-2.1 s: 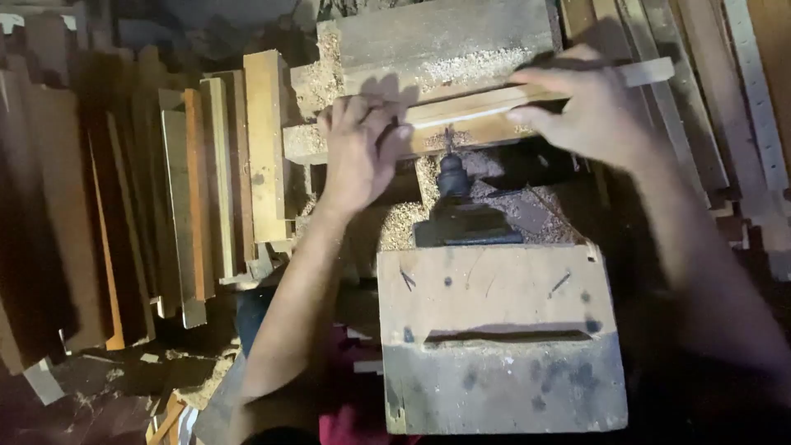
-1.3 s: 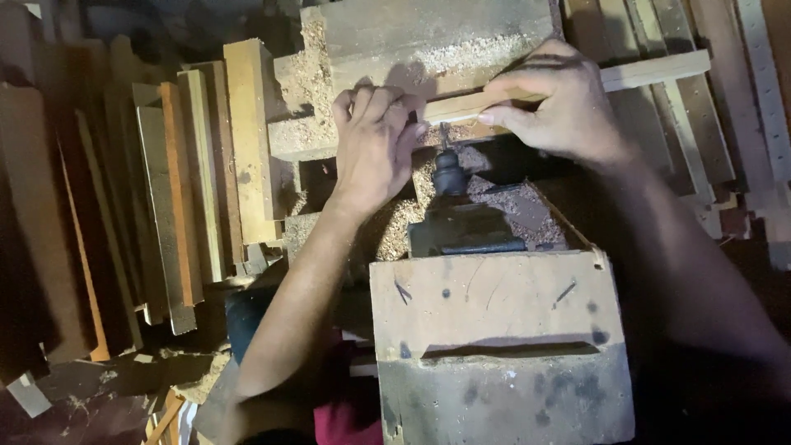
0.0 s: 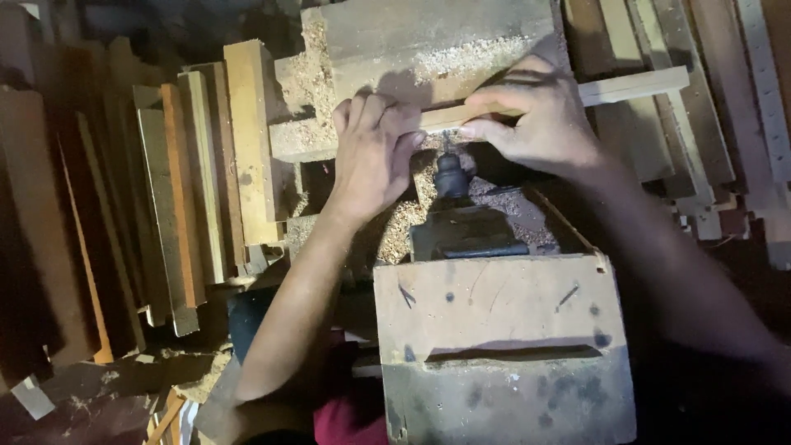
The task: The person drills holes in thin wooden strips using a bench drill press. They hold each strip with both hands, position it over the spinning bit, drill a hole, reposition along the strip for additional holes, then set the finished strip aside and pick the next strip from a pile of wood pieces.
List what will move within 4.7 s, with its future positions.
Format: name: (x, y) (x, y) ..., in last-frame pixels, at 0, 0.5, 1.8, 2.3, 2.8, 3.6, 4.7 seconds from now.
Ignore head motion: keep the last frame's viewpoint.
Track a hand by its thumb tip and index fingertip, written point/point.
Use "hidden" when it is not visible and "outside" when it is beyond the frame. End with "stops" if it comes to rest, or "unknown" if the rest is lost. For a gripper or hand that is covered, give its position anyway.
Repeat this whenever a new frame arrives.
pale wooden strip with drilled holes: (538, 100) (511, 101) (490, 104) (477, 100) (469, 108) (448, 110) (427, 113)
left hand: (417, 135)/(411, 109) (410, 129)/(399, 116) (395, 143)/(392, 117) (397, 126)/(390, 110) (415, 130)/(400, 117) (417, 128)/(400, 114) (415, 124)/(407, 109)
right hand: (466, 125)/(472, 103) (480, 119)/(489, 92) (475, 117)/(484, 89) (482, 115)/(492, 76) (469, 121)/(481, 87) (480, 117)/(490, 85) (481, 117)/(487, 81)

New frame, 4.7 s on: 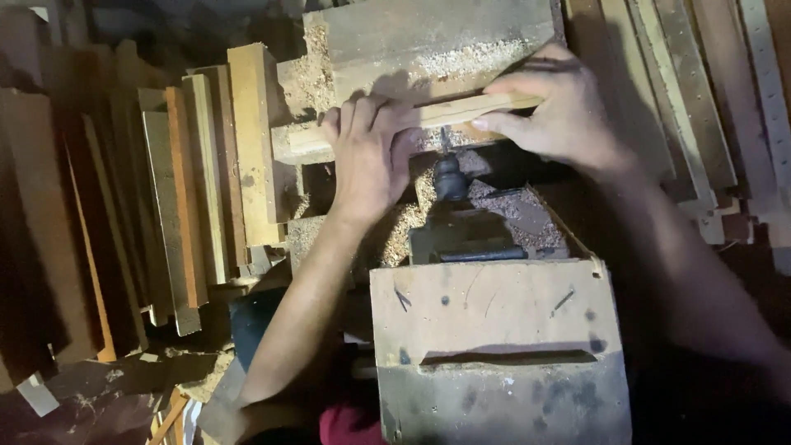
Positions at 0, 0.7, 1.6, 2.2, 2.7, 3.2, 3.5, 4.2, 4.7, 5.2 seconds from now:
pale wooden strip with drilled holes: (426, 117) (421, 125) (407, 126) (384, 126) (380, 134) (361, 133) (358, 135) (341, 139) (337, 142) (336, 143)
left hand: (415, 128)/(407, 113) (408, 151)/(404, 119) (407, 139)/(411, 121) (413, 130)/(402, 112) (410, 136)/(405, 122) (418, 130)/(409, 115) (413, 133)/(408, 117) (402, 135)/(399, 116) (411, 136)/(403, 116) (417, 138)/(405, 123)
right hand: (481, 121)/(487, 86) (481, 126)/(487, 96) (472, 127)/(480, 94) (472, 121)/(476, 94) (470, 126)/(475, 102) (467, 122)/(469, 96) (467, 121)/(467, 97) (467, 115)/(465, 93) (464, 120)/(463, 101) (469, 126)/(460, 106)

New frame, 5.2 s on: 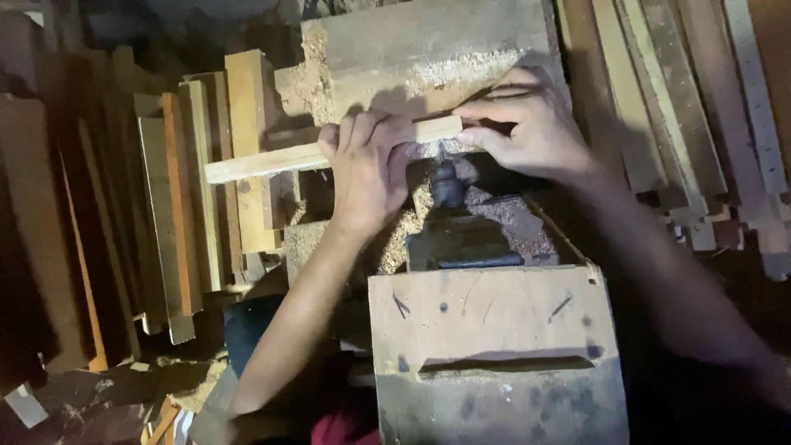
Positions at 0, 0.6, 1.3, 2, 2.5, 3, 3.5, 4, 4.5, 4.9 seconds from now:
pale wooden strip with drilled holes: (334, 150) (455, 99) (556, 100) (556, 105) (534, 107) (531, 111) (512, 110) (510, 114) (488, 113) (486, 116)
left hand: (414, 145)/(402, 129) (323, 129)/(326, 115) (426, 135)/(422, 119) (421, 139)/(423, 127) (416, 138)/(410, 127) (415, 145)/(412, 129) (414, 139)/(401, 137) (396, 153)/(403, 129) (420, 138)/(404, 122) (404, 139)/(392, 132)
right hand: (466, 133)/(457, 113) (590, 59)/(604, 102) (475, 125)/(498, 101) (476, 130)/(501, 111) (474, 129)/(496, 103) (473, 135)/(497, 114) (478, 127)/(500, 102) (475, 132)/(495, 113) (480, 123)/(500, 99) (477, 128)/(498, 100)

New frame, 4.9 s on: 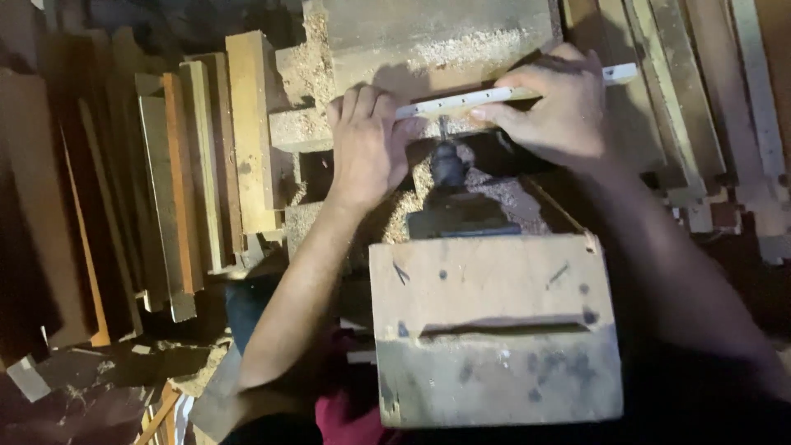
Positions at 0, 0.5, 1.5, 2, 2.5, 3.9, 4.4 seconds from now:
pale wooden strip with drilled holes: (487, 96) (461, 96) (462, 99) (442, 105) (430, 100) (401, 110) (398, 117)
left hand: (406, 120)/(394, 113) (387, 121)/(383, 110) (408, 118)/(405, 107) (421, 116)/(404, 103) (395, 111)/(390, 111) (420, 113)/(401, 106) (417, 120)/(400, 115)
right hand: (478, 109)/(499, 81) (486, 101)/(506, 71) (489, 105)/(502, 83) (473, 105)/(487, 86) (486, 101)/(496, 76) (464, 109)/(479, 87) (464, 114)/(477, 94)

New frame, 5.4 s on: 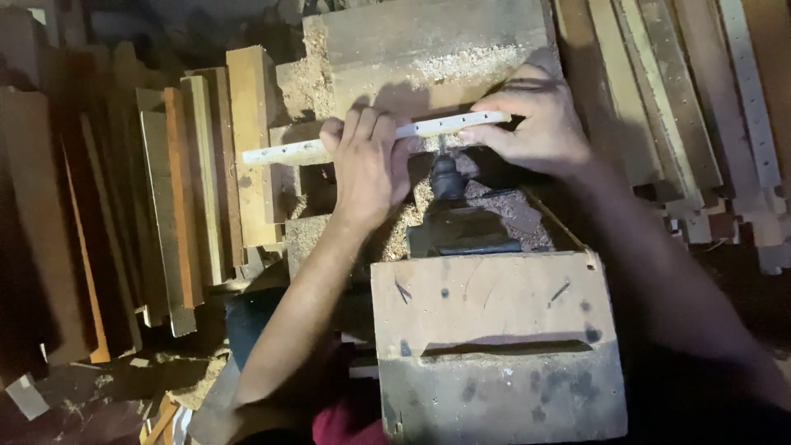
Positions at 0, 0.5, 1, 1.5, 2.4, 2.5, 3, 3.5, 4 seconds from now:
pale wooden strip with drilled holes: (378, 136) (360, 134) (356, 137) (337, 137) (333, 144) (333, 145) (351, 119) (413, 114) outside
left hand: (415, 134)/(400, 128) (419, 127)/(405, 119) (414, 131)/(408, 124) (419, 127)/(405, 120) (413, 136)/(408, 124) (414, 134)/(408, 124) (394, 131)/(379, 123) (390, 120)/(399, 105) (719, 112)/outside
right hand: (464, 129)/(472, 109) (460, 123)/(463, 101) (456, 130)/(463, 111) (457, 124)/(457, 106) (455, 129)/(460, 109) (454, 132)/(461, 109) (471, 108)/(472, 100) (500, 163)/(498, 144) outside

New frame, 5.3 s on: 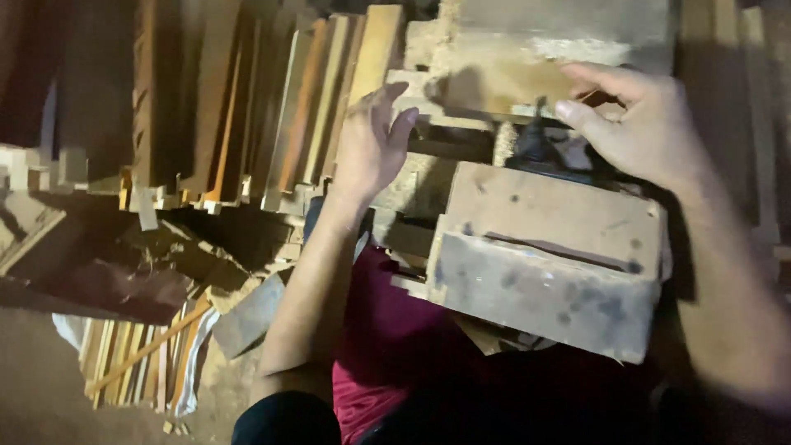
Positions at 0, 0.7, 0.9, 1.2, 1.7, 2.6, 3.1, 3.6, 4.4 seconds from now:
orange-brown wooden strip: (303, 105) hidden hidden hidden hidden (339, 65) (365, 72) (521, 29) hidden
pale yellow wooden strip: (326, 101) (303, 100) (318, 98) (335, 103) stops
left hand: (413, 111)/(405, 83) (293, 153)/(287, 133) (312, 139)/(307, 114) (266, 124)/(251, 98) (228, 130)/(198, 105) (311, 119)/(320, 108) (347, 98)/(365, 96) (486, 38)/(500, 43) (463, 54)/(472, 35)
right hand: (566, 111)/(567, 66) (450, 109)/(436, 73) (444, 104)/(434, 73) (439, 101)/(424, 66) (403, 102)/(392, 68) (351, 116)/(324, 69) (336, 76)/(346, 86) outside/(518, 13) (667, 47)/(696, 35)

